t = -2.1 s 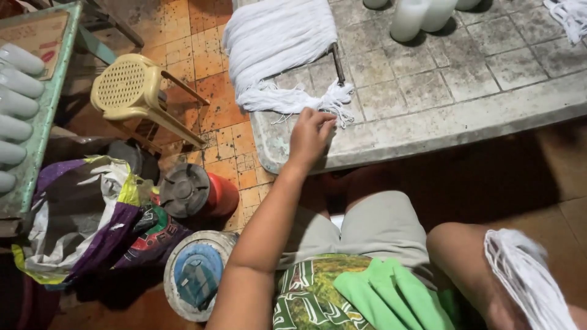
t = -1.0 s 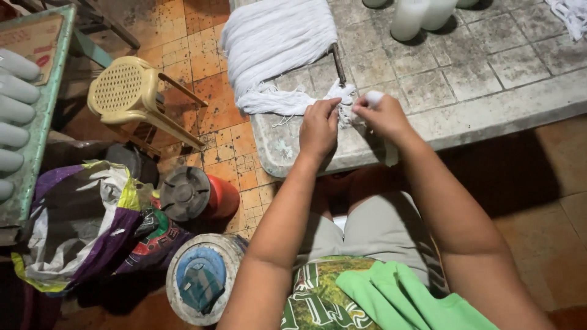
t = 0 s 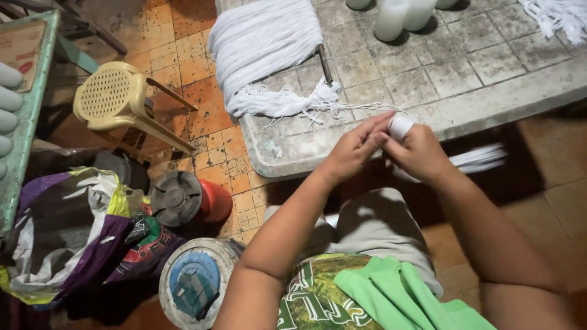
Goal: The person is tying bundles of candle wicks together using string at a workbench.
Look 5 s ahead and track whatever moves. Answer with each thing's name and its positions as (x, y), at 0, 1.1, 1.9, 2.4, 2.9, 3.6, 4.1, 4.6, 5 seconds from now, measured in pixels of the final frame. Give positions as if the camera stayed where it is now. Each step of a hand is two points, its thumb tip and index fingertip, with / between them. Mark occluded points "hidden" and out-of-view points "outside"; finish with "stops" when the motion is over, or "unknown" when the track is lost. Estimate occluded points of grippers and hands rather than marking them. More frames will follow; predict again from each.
bunch of folded white wicks: (404, 133) (437, 129) (474, 137) (395, 131) (431, 128) (433, 138) (431, 139) (450, 133) (433, 129)
single white wick string: (371, 107) (348, 132) (368, 129) (363, 136) (330, 138) (347, 129) (344, 132) (359, 122) (354, 128)
left hand: (383, 135)/(388, 112) (269, 134)/(264, 139) (269, 143)/(263, 140) (361, 141)/(368, 134) (242, 135)/(241, 134) (293, 157)/(286, 159) (266, 136)/(263, 140) (275, 132)/(266, 130) (298, 126)/(299, 117)
right hand: (383, 137)/(382, 136) (424, 110)/(430, 114) (465, 107)/(468, 111) (374, 142)/(375, 143) (411, 118)/(422, 120) (429, 112)/(435, 117) (424, 114)/(429, 117) (456, 113)/(451, 113) (400, 128)/(406, 127)

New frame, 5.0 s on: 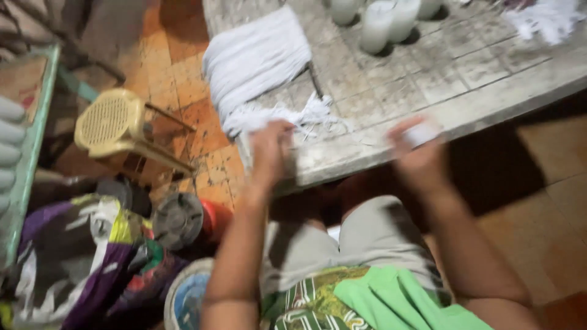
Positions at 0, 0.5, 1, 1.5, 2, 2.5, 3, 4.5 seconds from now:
bunch of folded white wicks: (420, 136) (366, 158) (352, 162) (362, 154) (347, 166) (435, 169) (373, 124) (374, 116)
single white wick string: (344, 139) (333, 160) (328, 153) (328, 154) (336, 158) hidden hidden hidden
left hand: (290, 141)/(291, 132) (333, 160)/(332, 156) (323, 151)/(321, 147) (323, 157)/(323, 155) (328, 159)/(327, 153) (314, 141)/(316, 135) (344, 131)/(345, 125) (343, 133)/(343, 124)
right hand: (389, 137)/(394, 136) (339, 154)/(339, 149) (331, 158)/(332, 156) (333, 154)/(335, 150) (355, 149)/(335, 143) (532, 108)/(515, 88) (359, 134)/(363, 131) (363, 133)/(368, 127)

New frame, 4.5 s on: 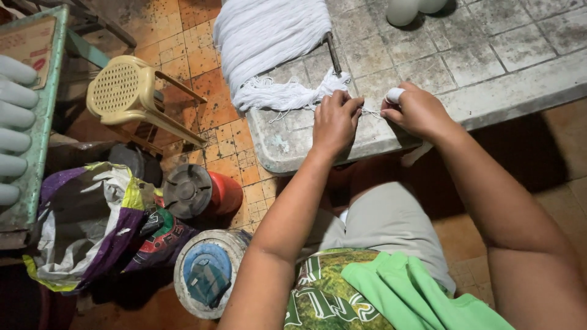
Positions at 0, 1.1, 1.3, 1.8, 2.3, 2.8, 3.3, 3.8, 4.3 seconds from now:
bunch of folded white wicks: (396, 97) (422, 113) (427, 116) (387, 124) (446, 107) (445, 106) (438, 106) (437, 107) (461, 117)
single white wick string: (371, 112) (455, 106) (393, 113) (348, 126) (347, 128) (355, 128) (342, 131) (341, 132) (350, 140)
left hand: (360, 114)/(362, 104) (359, 108)/(360, 95) (398, 120)/(402, 93) (333, 130)/(332, 128) (258, 138)/(260, 140) (291, 141)/(287, 141) (259, 144)/(255, 152) (256, 147)/(253, 153) (260, 147)/(248, 146)
right hand: (383, 114)/(388, 109) (548, 105)/(536, 98) (411, 138)/(413, 135) (371, 133)/(369, 129) (434, 84)/(430, 95) (430, 87)/(430, 94) (412, 97)/(423, 105) (411, 98)/(422, 106) (452, 95)/(454, 100)

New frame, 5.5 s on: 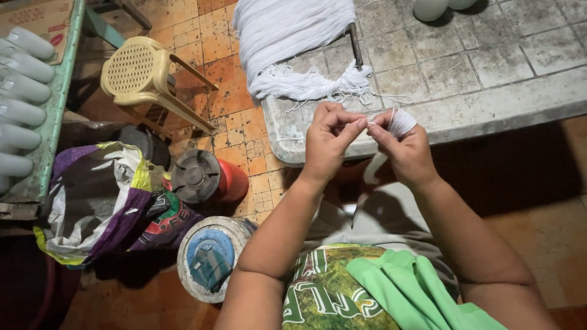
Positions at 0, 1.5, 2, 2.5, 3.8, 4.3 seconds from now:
bunch of folded white wicks: (396, 128) (471, 137) (448, 109) hidden (482, 90) (477, 95)
single white wick string: hidden (419, 108) (420, 108) (519, 103) (379, 117) (373, 113)
left hand: (363, 121)/(363, 114) (357, 88)/(357, 83) (355, 94)/(355, 81) (349, 88)/(349, 76) (295, 132)/(294, 130) (293, 122)/(290, 128)
right hand: (370, 129)/(372, 128) (448, 85)/(448, 79) (435, 72)/(430, 74) (586, 73)/(578, 72) (463, 81)/(465, 89) (456, 88)/(458, 94)

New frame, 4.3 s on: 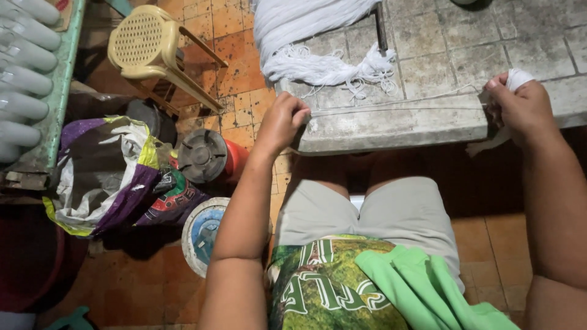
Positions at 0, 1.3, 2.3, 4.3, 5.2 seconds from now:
bunch of folded white wicks: (514, 92) (428, 126) (441, 125) outside (517, 99)
single white wick string: (396, 105) (404, 122) (399, 116) hidden hidden
single white wick string: hidden hidden hidden (472, 90) (400, 123)
left hand: (309, 110)/(306, 116) (405, 124)/(404, 113) (394, 118)/(392, 113) (366, 74)/(370, 63) (308, 113)/(306, 114)
right hand: (490, 83)/(492, 90) (415, 112)/(402, 114) (401, 120)/(406, 113) outside (489, 96)/(491, 102)

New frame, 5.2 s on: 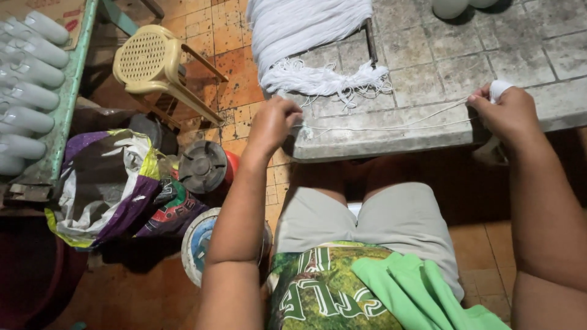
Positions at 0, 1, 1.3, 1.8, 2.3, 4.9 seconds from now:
bunch of folded white wicks: (498, 101) (489, 102) (494, 122) (465, 115) (419, 132) (484, 121)
single white wick string: (390, 126) (379, 122) (385, 121) (383, 150) (388, 127) hidden
left hand: (303, 117)/(301, 118) (295, 126)/(290, 133) (300, 128)/(289, 126) (327, 109)/(332, 102) (386, 129)/(385, 122) (352, 91)/(355, 87)
right hand: (472, 99)/(474, 105) (460, 102)/(466, 107) (493, 98)/(495, 101) (443, 119)/(440, 116) (395, 121)/(387, 124) (585, 84)/(573, 69)

